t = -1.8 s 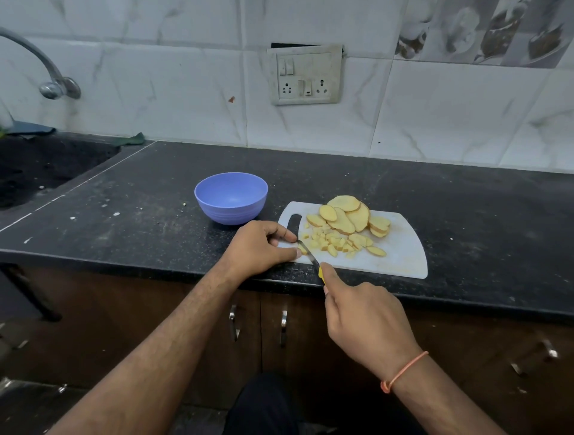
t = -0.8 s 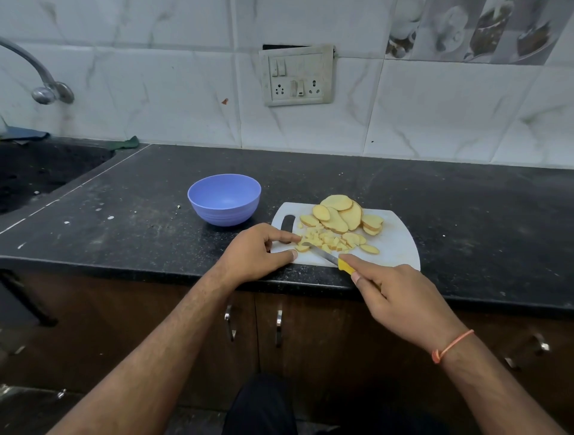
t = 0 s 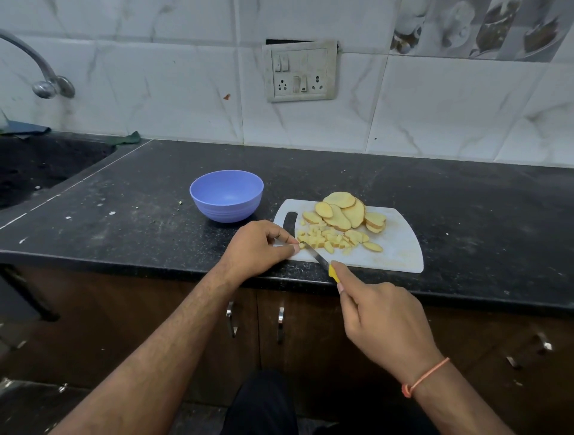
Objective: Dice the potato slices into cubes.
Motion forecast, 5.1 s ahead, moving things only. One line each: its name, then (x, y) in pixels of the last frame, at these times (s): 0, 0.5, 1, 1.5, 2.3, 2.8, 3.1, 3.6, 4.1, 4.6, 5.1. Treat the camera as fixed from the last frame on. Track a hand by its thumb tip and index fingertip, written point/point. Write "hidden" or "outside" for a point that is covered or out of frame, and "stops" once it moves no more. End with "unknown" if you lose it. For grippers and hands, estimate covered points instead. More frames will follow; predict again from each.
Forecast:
yellow-handled knife: (330, 269) (345, 269) (362, 230) (372, 221) (379, 217) (381, 216) (382, 217) (382, 215) (381, 216) (379, 219) (332, 256)
oval potato slice: (324, 210) (324, 210) (324, 210) (324, 210) (324, 210) (324, 210) (325, 210) (325, 210) (323, 211) (290, 200) (291, 208)
pile of diced potato: (332, 239) (332, 239) (332, 239) (332, 239) (342, 240) (348, 241) (349, 242) (332, 238) stops
left hand: (299, 246)/(297, 244) (294, 244)/(294, 244) (292, 246)/(292, 237) (303, 238)/(306, 235) (327, 249)/(338, 247) (337, 233)/(333, 234) (339, 242)/(342, 242) (318, 214)/(324, 212) (323, 209)/(327, 197) (282, 197)/(291, 197) (282, 205)/(288, 201)
right hand: (342, 293)/(334, 264) (362, 292)/(350, 263) (379, 241)/(366, 221) (391, 230)/(379, 216) (399, 223)/(390, 210) (401, 222)/(391, 209) (402, 222)/(393, 208) (402, 221)/(394, 209) (400, 222)/(391, 210) (396, 230)/(389, 212) (344, 283)/(339, 256)

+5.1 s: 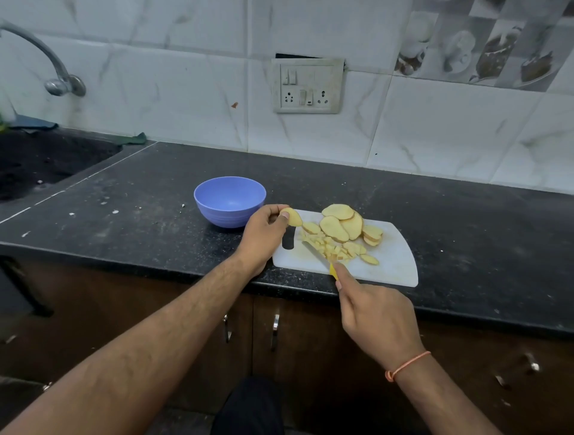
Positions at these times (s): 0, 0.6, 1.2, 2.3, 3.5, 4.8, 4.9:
yellow-handled knife: (330, 266) (324, 256) (330, 250) (338, 247) (334, 262) (325, 255) (323, 255)
oval potato slice: (291, 217) (290, 215) (302, 224) (311, 260) (305, 246) stops
left hand: (284, 213)/(289, 210) (282, 210)/(290, 211) (297, 220)/(301, 213) (318, 267)/(311, 251) (309, 255)/(305, 232) stops
right hand: (340, 293)/(337, 266) (331, 277)/(330, 253) (337, 260)/(333, 238) (346, 255)/(342, 236) (341, 268)/(337, 267) (327, 254)/(325, 243) (324, 254)/(323, 241)

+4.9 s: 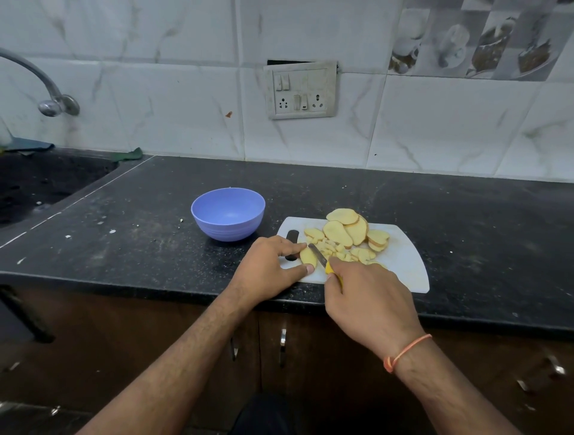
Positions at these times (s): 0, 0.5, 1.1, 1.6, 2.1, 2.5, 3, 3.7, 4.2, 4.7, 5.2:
yellow-handled knife: (327, 266) (327, 279) (333, 268) (319, 267) (315, 269) (325, 281) (357, 274) (362, 287) (359, 284) (348, 280) (334, 278)
left hand: (310, 267)/(304, 242) (311, 268)/(304, 244) (308, 266)/(305, 243) (308, 267)/(301, 243) (306, 264)/(300, 253) (304, 265)/(300, 253) (310, 267)/(302, 250) (313, 263)/(314, 245) (313, 262)/(313, 251) (312, 259)/(310, 252) (310, 258)/(309, 256)
right hand: (329, 266)/(327, 251) (330, 278)/(331, 283) (338, 268)/(332, 268) (321, 265)/(321, 268) (317, 273)/(315, 266) (328, 283)/(323, 279) (366, 280)/(355, 278) (374, 298)/(356, 304) (368, 291)/(357, 300) (356, 286)/(355, 296) (337, 287)/(338, 257)

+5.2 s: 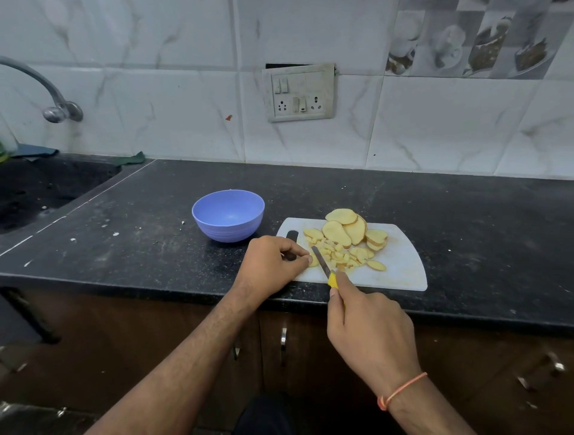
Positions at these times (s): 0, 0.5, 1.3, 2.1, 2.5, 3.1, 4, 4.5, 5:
yellow-handled knife: (331, 277) (326, 286) (328, 276) (334, 293) (322, 276) (314, 282) (310, 279) (328, 288) (379, 241)
oval potato slice: (314, 260) (313, 262) (309, 261) (307, 261) (305, 261) (303, 262) (298, 262) (297, 262) (308, 261)
left hand: (308, 258)/(308, 256) (309, 257)/(307, 256) (301, 263)/(302, 255) (300, 262)/(300, 254) (298, 263)/(297, 257) (297, 261)/(297, 260) (290, 263)/(291, 266) (291, 262)/(290, 266) (305, 260)/(305, 259)
right hand: (333, 285)/(335, 256) (329, 300)/(328, 265) (331, 285)/(331, 254) (338, 308)/(335, 274) (325, 288)/(323, 253) (319, 304)/(313, 265) (312, 296)/(311, 258) (337, 304)/(327, 269) (397, 248)/(382, 237)

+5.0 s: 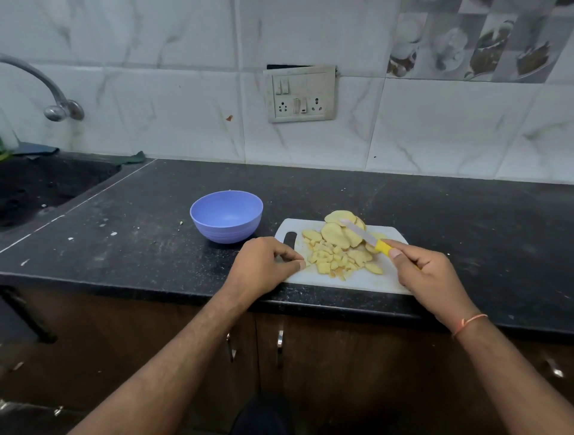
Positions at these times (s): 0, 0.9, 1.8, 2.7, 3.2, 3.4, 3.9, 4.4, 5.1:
yellow-handled knife: (378, 244) (382, 241) (384, 241) (348, 279) (352, 269) (355, 267) (334, 271) (324, 273) (322, 270)
small round potato slice: (311, 235) (314, 236) (298, 255) (297, 265) (299, 267) stops
left hand: (303, 262)/(303, 260) (311, 238)/(313, 229) (292, 244)/(289, 256) (291, 263)/(282, 276) (300, 266)/(280, 277) (290, 267)/(285, 260) (303, 267)/(294, 253) (289, 271)/(295, 257) (299, 270)/(298, 255)
right hand: (395, 251)/(381, 240) (401, 246)/(389, 237) (402, 245)/(388, 239) (363, 290)/(352, 270) (366, 283)/(358, 265) (367, 280)/(357, 261) (346, 273)/(343, 278) (330, 270)/(330, 281) (330, 267)/(333, 285)

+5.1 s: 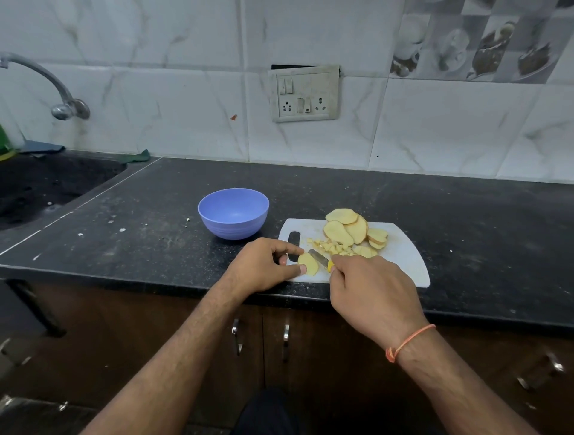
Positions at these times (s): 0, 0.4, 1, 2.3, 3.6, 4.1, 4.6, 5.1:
yellow-handled knife: (329, 265) (327, 265) (330, 287) (327, 292) (323, 291) (314, 275) (322, 296) (352, 289)
left hand: (305, 266)/(304, 251) (307, 266)/(305, 250) (305, 265)/(303, 250) (303, 266)/(302, 254) (300, 265)/(300, 258) (298, 265)/(298, 260) (299, 265)/(296, 260) (325, 259)/(301, 250)
right hand: (336, 261)/(339, 279) (331, 262)/(328, 268) (335, 304)/(331, 265) (332, 303)/(327, 265) (326, 303)/(322, 265) (320, 286)/(317, 254) (327, 313)/(323, 272) (355, 308)/(350, 278)

